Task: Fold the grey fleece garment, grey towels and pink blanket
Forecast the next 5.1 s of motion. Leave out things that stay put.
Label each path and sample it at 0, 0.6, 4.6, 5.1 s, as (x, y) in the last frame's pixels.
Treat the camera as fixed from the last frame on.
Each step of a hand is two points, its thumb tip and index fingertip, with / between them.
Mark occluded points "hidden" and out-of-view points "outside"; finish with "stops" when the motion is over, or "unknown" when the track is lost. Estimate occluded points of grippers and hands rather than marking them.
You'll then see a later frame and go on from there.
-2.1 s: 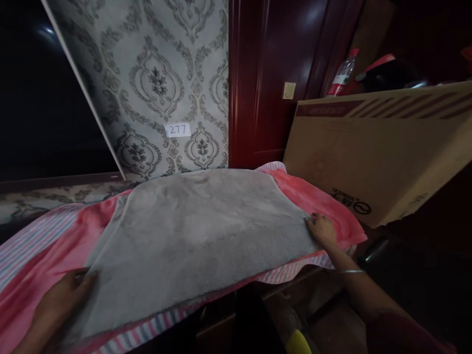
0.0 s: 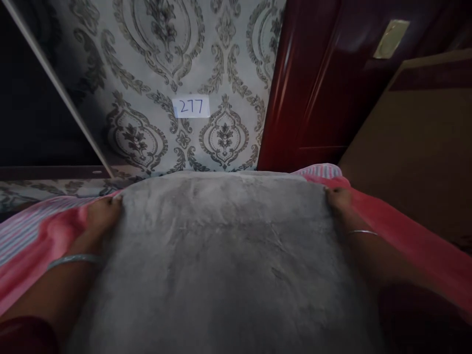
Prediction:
grey fleece towel: (225, 261) (225, 260) (215, 279) (208, 273)
right hand: (326, 188)/(324, 194) (325, 195)/(326, 200) (348, 225)/(347, 227) (359, 222)/(355, 223)

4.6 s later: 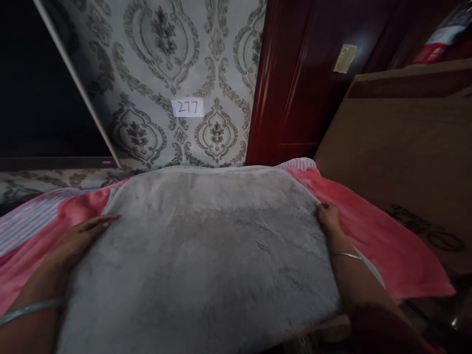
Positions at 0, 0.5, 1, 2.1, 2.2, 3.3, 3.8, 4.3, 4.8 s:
grey fleece towel: (210, 256) (204, 250) (209, 255) (222, 270) (222, 268) (223, 277) (221, 275) (211, 270) (204, 278)
right hand: (315, 202)/(315, 205) (321, 199)/(320, 200) (318, 203)/(316, 202) (291, 204)/(289, 207) (291, 205)/(289, 208) (286, 210)/(285, 212) (292, 205)/(291, 207) (292, 203)/(291, 209) (297, 213)/(292, 209)

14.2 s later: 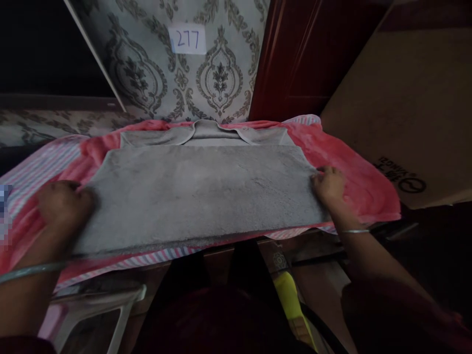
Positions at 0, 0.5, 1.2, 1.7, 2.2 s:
left hand: (90, 186)/(86, 185) (205, 183)/(207, 179) (201, 192)/(207, 178) (188, 173)/(191, 160) (125, 157)/(122, 151)
right hand: (312, 175)/(313, 171) (264, 183)/(259, 175) (239, 188)/(233, 174) (231, 172)/(225, 161) (283, 156)/(286, 152)

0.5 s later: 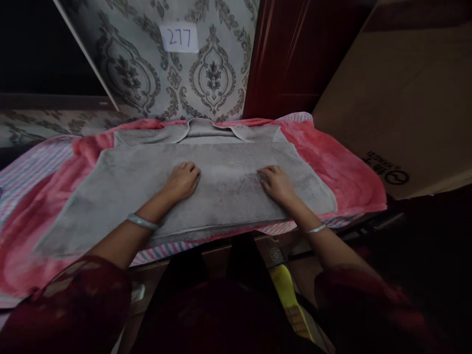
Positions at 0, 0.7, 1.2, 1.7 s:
left hand: (201, 180)/(203, 176) (198, 190)/(203, 176) (184, 171)/(187, 159) (120, 157)/(117, 151)
right hand: (259, 179)/(254, 171) (235, 184)/(228, 172) (226, 169)/(221, 159) (277, 153)/(280, 150)

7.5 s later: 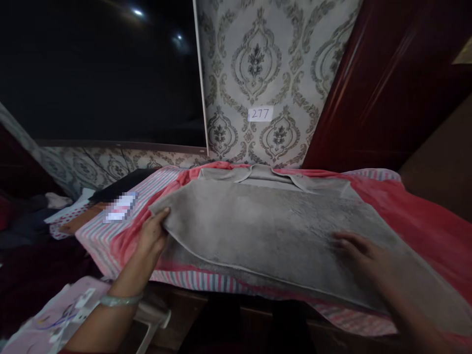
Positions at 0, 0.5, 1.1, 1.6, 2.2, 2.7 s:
grey fleece towel: (258, 231) (251, 221) (257, 221) (261, 223) (266, 220) (270, 222)
left hand: (174, 209)/(172, 203) (274, 253)/(282, 252) (282, 254)/(294, 251) (297, 259)/(300, 257) (293, 268)/(304, 257) (252, 252)/(252, 238)
right hand: (341, 241)/(336, 238) (289, 209)/(282, 212) (283, 199)/(279, 184) (288, 204)/(284, 191) (292, 205)/(293, 194) (292, 211)/(295, 198)

